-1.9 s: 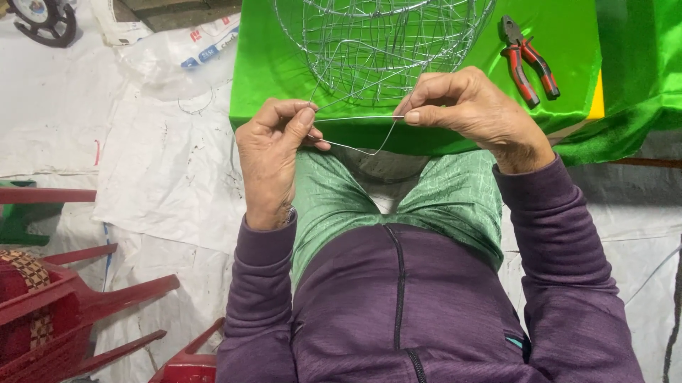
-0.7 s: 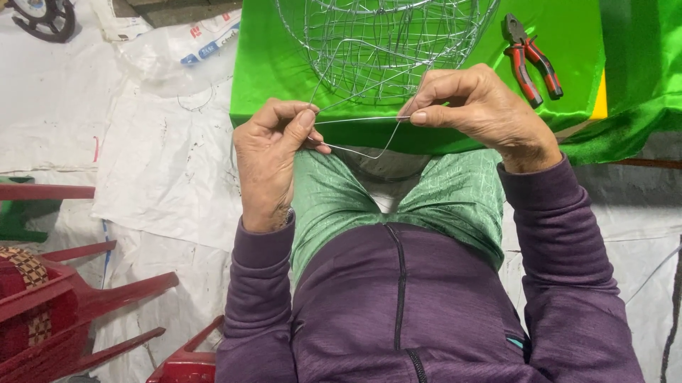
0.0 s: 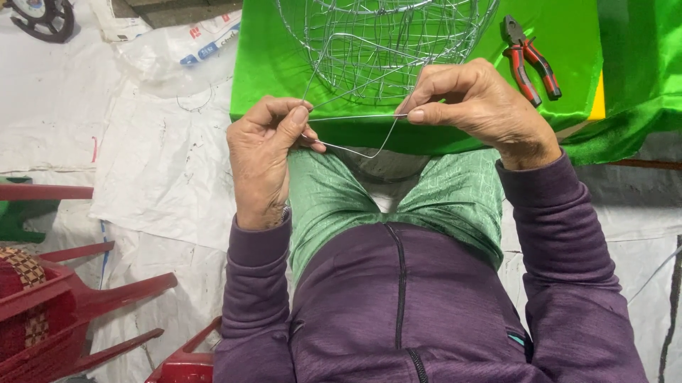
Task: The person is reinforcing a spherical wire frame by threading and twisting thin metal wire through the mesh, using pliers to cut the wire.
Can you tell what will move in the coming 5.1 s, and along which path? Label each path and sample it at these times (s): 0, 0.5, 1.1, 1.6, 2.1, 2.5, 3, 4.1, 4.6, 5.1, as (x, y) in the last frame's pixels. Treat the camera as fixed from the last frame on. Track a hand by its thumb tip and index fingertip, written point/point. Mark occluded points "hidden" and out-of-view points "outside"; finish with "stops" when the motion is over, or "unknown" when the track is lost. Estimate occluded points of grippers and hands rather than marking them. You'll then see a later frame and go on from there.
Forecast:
thin bent metal wire: (359, 101) (357, 101) (361, 96) (367, 85) (346, 87) (339, 95) (337, 104) (352, 95) (380, 81) (410, 75)
left hand: (305, 110)/(307, 107) (306, 112)/(308, 109) (288, 105)/(313, 103) (333, 124)/(336, 115) (291, 96)/(292, 85) (287, 104)/(279, 81) (282, 110)/(280, 88) (294, 99)/(293, 90) (319, 92)/(319, 85) (362, 91)/(365, 80)
right hand: (406, 120)/(401, 115) (407, 120)/(402, 115) (412, 112)/(410, 112) (420, 103)/(417, 99) (407, 120)/(400, 108) (406, 122)/(398, 111) (401, 127)/(386, 79) (401, 120)/(404, 74) (417, 79)/(434, 20) (447, 16)/(423, 33)

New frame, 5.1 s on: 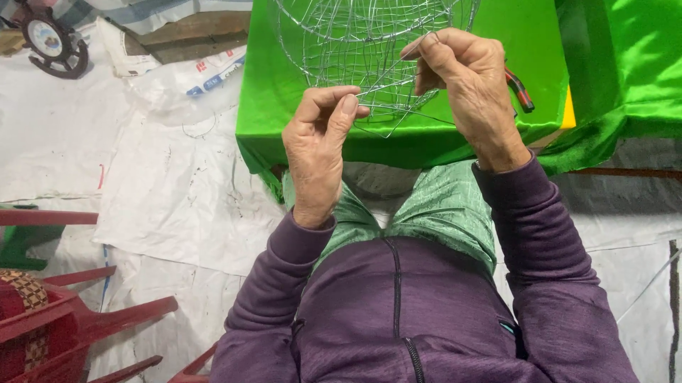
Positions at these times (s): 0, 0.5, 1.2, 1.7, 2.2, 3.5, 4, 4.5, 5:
thin bent metal wire: (394, 89) (386, 93) (396, 65) (456, 1) outside (396, 33) (368, 41) (346, 53) (341, 66)
left hand: (353, 102)/(356, 93) (339, 108)/(346, 98) (357, 90)/(358, 75) outside outside (335, 79)/(333, 44) (321, 78)/(313, 55) (303, 75)/(288, 42) (271, 77)/(259, 33)
right hand: (422, 42)/(404, 56) (413, 46)/(399, 60) (450, 23)/(425, 46) (488, 64)/(490, 44) (470, 36)/(479, 12) (451, 61)/(449, 52) (417, 95)/(422, 45) (399, 94)/(397, 81) (389, 103)/(412, 56)

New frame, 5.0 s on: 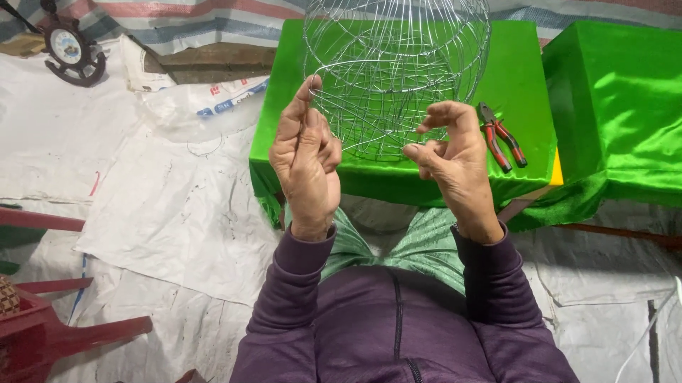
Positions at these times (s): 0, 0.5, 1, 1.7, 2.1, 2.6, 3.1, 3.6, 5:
thin bent metal wire: (370, 109) (373, 122) (362, 131) (355, 133) (354, 132) (354, 131) (366, 133) (374, 133) (378, 137)
left hand: (310, 111)/(305, 74) (320, 122)/(319, 99) (316, 129)/(314, 111) (303, 125)/(303, 111) (303, 121)/(304, 108) (303, 121)/(306, 109) (317, 121)/(321, 114) (325, 121)/(329, 114) (334, 139)/(327, 129)
right hand: (407, 144)/(430, 106) (403, 151)/(405, 138) (395, 157)/(396, 142) (388, 161)/(393, 144) (391, 162)/(392, 148) (389, 157)/(384, 151) (398, 157)/(398, 151) (405, 152)/(406, 148) (410, 157)/(411, 151)

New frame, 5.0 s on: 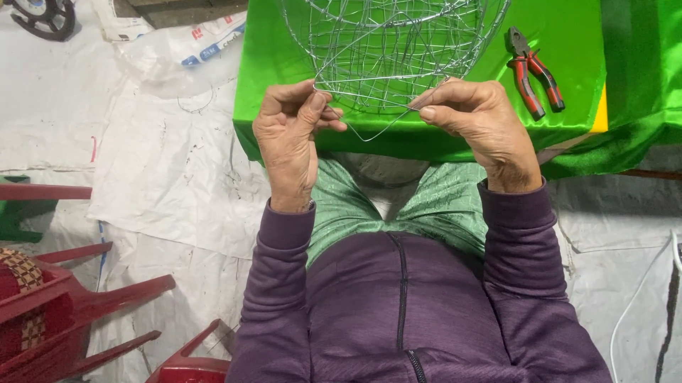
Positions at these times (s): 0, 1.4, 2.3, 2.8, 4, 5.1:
thin bent metal wire: (373, 89) (372, 93) (384, 96) (385, 97) (382, 98) (396, 88)
left hand: (319, 95)/(310, 82) (314, 93)/(315, 87) (324, 95)/(325, 87) (327, 97)/(327, 88) (323, 96)/(325, 87) (399, 134)/(406, 124)
right hand: (414, 113)/(416, 104) (420, 111)/(423, 107) (437, 121)/(443, 113) (438, 120)/(444, 112) (433, 123)/(434, 112) (438, 109)/(432, 106)

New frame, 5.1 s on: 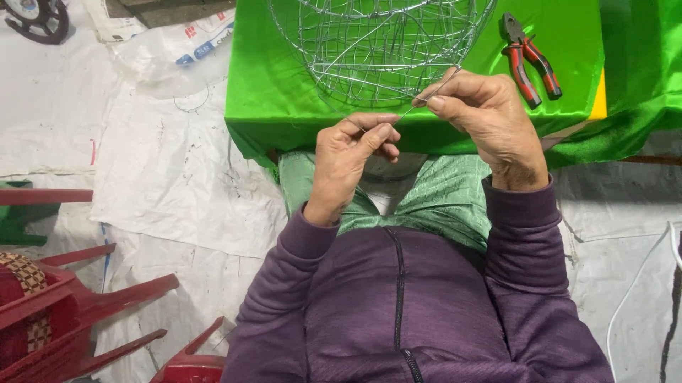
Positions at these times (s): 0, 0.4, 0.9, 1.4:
thin bent metal wire: (384, 81) (376, 86) (376, 92) (370, 94)
left hand: (388, 129)/(396, 118) (379, 132)/(383, 121) (315, 102)/(300, 72) (315, 101)/(311, 92)
right hand: (427, 101)/(421, 99) (419, 109)/(415, 104) (420, 113)/(416, 106) (413, 115)/(408, 108)

